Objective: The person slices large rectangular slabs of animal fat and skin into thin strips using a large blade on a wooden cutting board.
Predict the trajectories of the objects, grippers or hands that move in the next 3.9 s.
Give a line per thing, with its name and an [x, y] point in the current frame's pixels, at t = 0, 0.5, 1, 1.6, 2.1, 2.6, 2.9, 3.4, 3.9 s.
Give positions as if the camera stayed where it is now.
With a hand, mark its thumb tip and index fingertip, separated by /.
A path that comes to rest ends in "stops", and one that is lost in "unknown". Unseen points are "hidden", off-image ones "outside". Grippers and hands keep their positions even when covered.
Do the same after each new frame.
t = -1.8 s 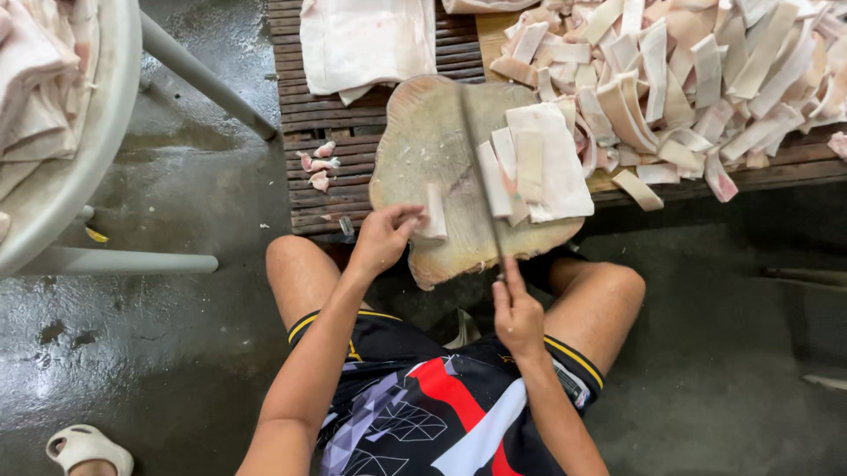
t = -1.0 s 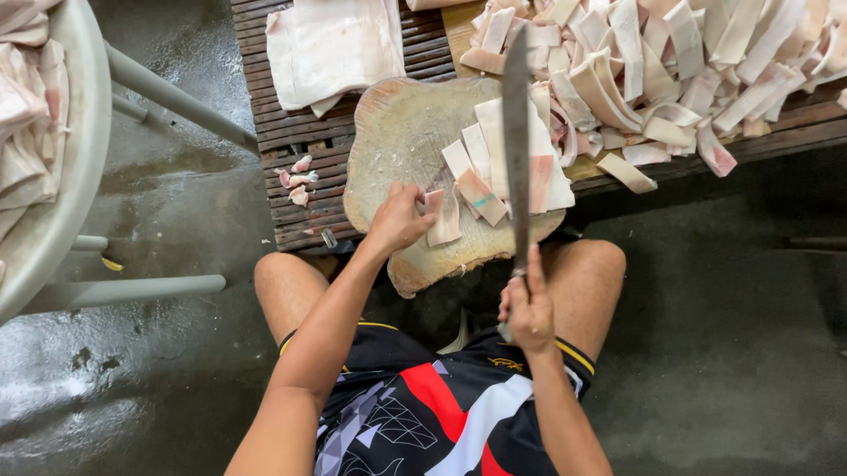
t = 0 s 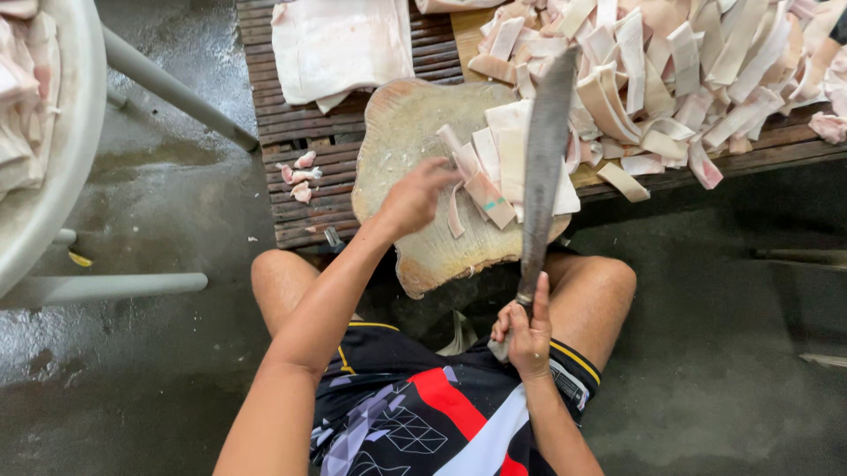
large machete blade: [544, 178] [490, 186] [444, 161] [427, 164] [449, 192] [662, 182] [653, 182] [617, 170] [616, 182]
thin sliver of fat: [454, 212] [448, 231] [431, 231] [427, 233] [435, 229] [441, 233] stops
narrow white slab of fat: [516, 139] [516, 139] [516, 139] [516, 139] [516, 139] [516, 139] [516, 139] [538, 167] [547, 161]
left hand: [430, 189]/[456, 173] [437, 226]/[431, 221] [405, 237]/[406, 231] [402, 233]/[403, 228] [413, 235]/[416, 226] [511, 209]/[577, 169] [501, 225]/[515, 204] [517, 153]/[516, 119] [540, 137]/[543, 111]
right hand: [510, 308]/[539, 273] [496, 309]/[506, 277] [475, 319]/[486, 287] [471, 322]/[477, 286] [474, 310]/[484, 274] [583, 294]/[619, 269] [583, 289]/[619, 266] [567, 278]/[599, 252] [571, 281]/[604, 254]

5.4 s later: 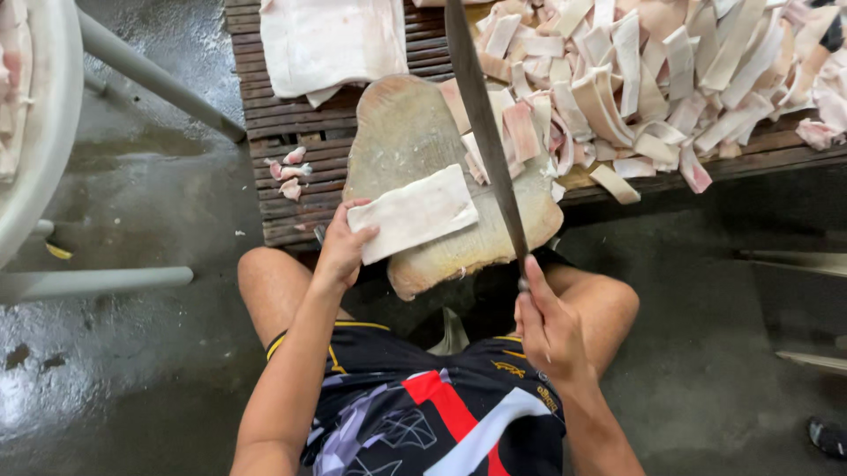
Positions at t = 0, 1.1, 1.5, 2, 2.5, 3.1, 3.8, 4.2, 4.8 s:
large machete blade: [487, 139] [449, 203] [433, 166] [541, 133] [477, 141] [501, 177] [597, 198] [518, 201] [625, 127]
narrow white slab of fat: [414, 213] [419, 231] [417, 226] [424, 223] [415, 212] [461, 190] [455, 204] hidden hidden
handful of fat strips: hidden hidden hidden hidden hidden hidden [489, 189] [483, 194] [588, 35]
left hand: [377, 234]/[368, 208] [383, 234]/[384, 216] [385, 232]/[388, 225] [394, 223]/[394, 217] [389, 220]/[389, 204] [445, 207]/[445, 176] [467, 202]/[501, 155] [465, 195]/[477, 177] [607, 52]/[600, 51]
right hand: [524, 300]/[530, 261] [485, 296]/[487, 263] [476, 308]/[485, 278] [506, 324]/[529, 299] [497, 318]/[513, 283] [510, 297]/[524, 260] [564, 283]/[573, 253] [514, 292]/[522, 262] [583, 250]/[580, 248]

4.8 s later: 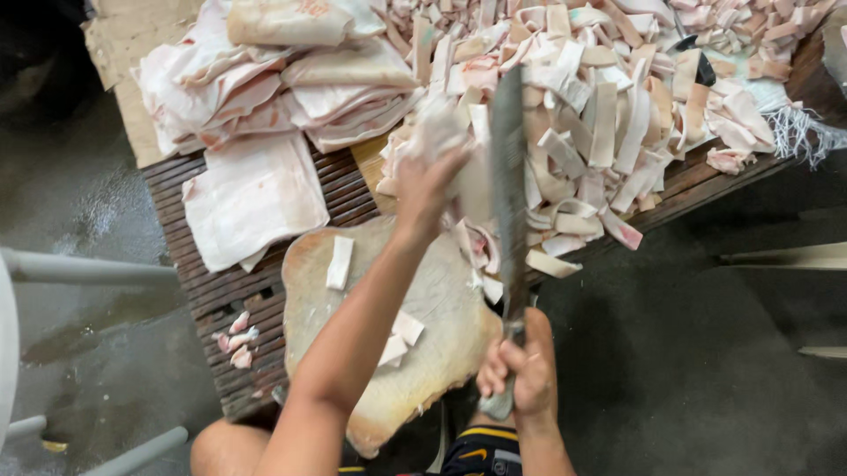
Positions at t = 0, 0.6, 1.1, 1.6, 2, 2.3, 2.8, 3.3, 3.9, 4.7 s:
large machete blade: [511, 205] [516, 188] [447, 219] [429, 202] [409, 208] [440, 210] [561, 142] [408, 267] [421, 258] [385, 272]
large square slab of fat: [255, 198] [255, 198] [255, 198] [255, 198] [255, 198] [255, 198] [255, 198] [249, 193] [236, 159] [382, 292]
few short white fat strips: [401, 337] [397, 317] [404, 321] [346, 237] [354, 228] [345, 226] [480, 109] hidden hidden hidden
left hand: [460, 154]/[460, 145] [390, 361]/[410, 296] [399, 340]/[390, 315] [350, 251]/[336, 240] [341, 242]/[334, 232] [331, 234]/[327, 226] [451, 127]/[424, 102] [214, 234]/[188, 243] [240, 175]/[225, 151] [321, 296]/[322, 284]
right hand: [506, 341]/[504, 336] [501, 308]/[508, 281] [461, 325]/[467, 283] [433, 308]/[441, 272] [430, 322]/[437, 282] [449, 324]/[455, 282] [514, 289]/[535, 246] [435, 370]/[440, 332] [449, 345]/[449, 311] [429, 383]/[437, 341]

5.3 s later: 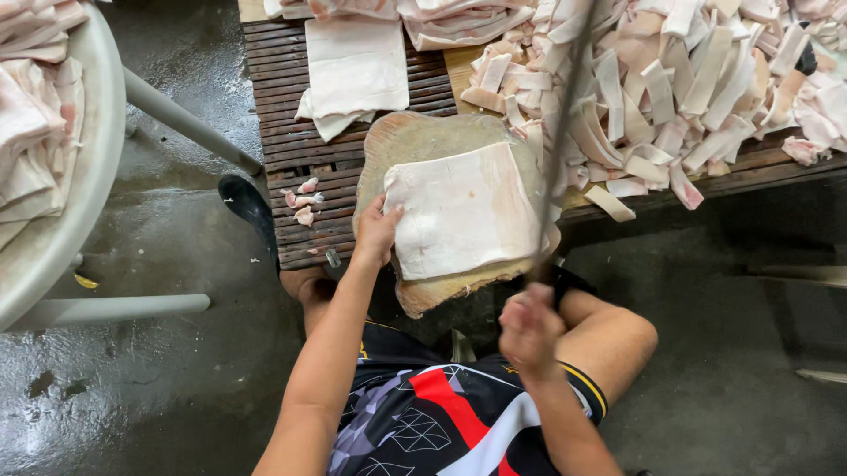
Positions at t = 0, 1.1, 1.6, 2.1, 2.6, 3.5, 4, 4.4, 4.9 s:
large machete blade: [561, 139] [505, 195] [498, 133] [484, 185] [458, 205] [447, 195] [466, 196] [491, 167] [465, 214]
large square slab of fat: [461, 212] [423, 226] [429, 226] [419, 235] [422, 229] [422, 229] [429, 241] [435, 245] [409, 241]
left hand: [402, 205]/[400, 192] [392, 220]/[383, 198] [389, 228]/[386, 212] [389, 225]/[387, 210] [396, 222]/[394, 207] [389, 224]/[391, 216] [405, 229]/[394, 216] [417, 234]/[409, 218] [394, 238]/[384, 229]
right hand: [517, 308]/[521, 284] [527, 291]/[537, 258] [524, 308]/[535, 269] [510, 297]/[514, 264] [485, 309]/[485, 280] [486, 297]/[488, 267] [489, 286]/[498, 251] [513, 310]/[522, 276] [500, 311]/[509, 273]

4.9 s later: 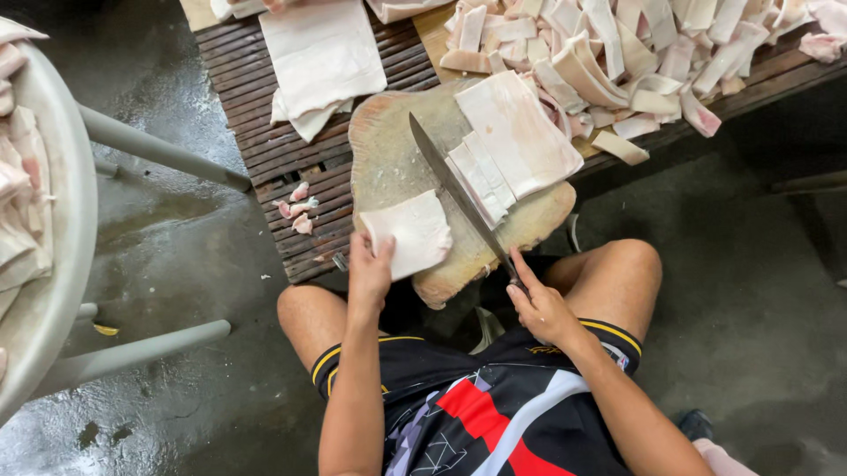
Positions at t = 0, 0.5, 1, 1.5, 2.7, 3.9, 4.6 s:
large machete blade: [459, 196] [474, 142] [462, 172] [426, 206] [566, 167] [450, 230] [457, 188]
large square slab of fat: [408, 234] [424, 235] [426, 233] [435, 232] [467, 207] [467, 207] hidden
rectangular half slab of fat: [520, 132] [520, 132] [520, 132] [520, 132] [533, 115] [461, 301] [416, 270]
left hand: [391, 234]/[380, 226] [397, 242]/[396, 234] [400, 233]/[400, 226] [409, 237]/[410, 234] [484, 123]/[479, 97] [354, 242]/[354, 226] [381, 239]/[376, 224]
right hand: [514, 288]/[516, 248] [520, 317]/[526, 284] [510, 270]/[506, 238] [487, 312]/[484, 280] [570, 273]/[582, 239] [522, 305]/[512, 271] [515, 275]/[513, 242]

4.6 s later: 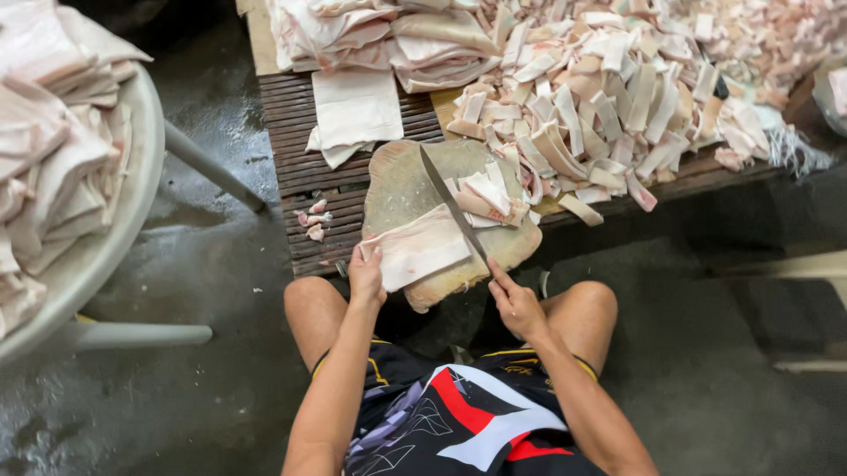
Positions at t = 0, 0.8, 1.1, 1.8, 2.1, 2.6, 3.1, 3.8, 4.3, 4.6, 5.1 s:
large machete blade: [453, 209] [458, 211] [462, 154] [478, 155] [435, 215] [422, 203] [450, 158] [472, 216] [583, 212] [581, 211] [574, 207]
rectangular half slab of fat: [418, 247] [416, 254] [416, 243] [415, 240] [409, 238] [417, 242] [411, 242] [448, 220] hidden hidden hidden
handful of fat strips: [487, 198] [487, 198] [487, 198] [487, 198] [487, 198] [487, 198] [487, 198] [487, 198] [507, 201] [512, 197] [501, 204]
left hand: [382, 249]/[379, 236] [381, 251]/[378, 240] [386, 245]/[382, 235] [387, 245]/[384, 234] [391, 244]/[387, 236] [397, 245]/[395, 243] [393, 245]/[392, 250] [431, 236]/[420, 213] [467, 219]/[514, 200] [464, 230]/[537, 222] [508, 235]/[511, 200]
right hand: [493, 285]/[493, 258] [487, 282]/[487, 255] [488, 300]/[500, 271] [491, 298]/[506, 274] [471, 294]/[472, 268] [466, 302]/[467, 276] [486, 293]/[494, 259] [495, 298]/[505, 263] [568, 287]/[567, 262] [565, 279]/[562, 256] [561, 283]/[559, 260]

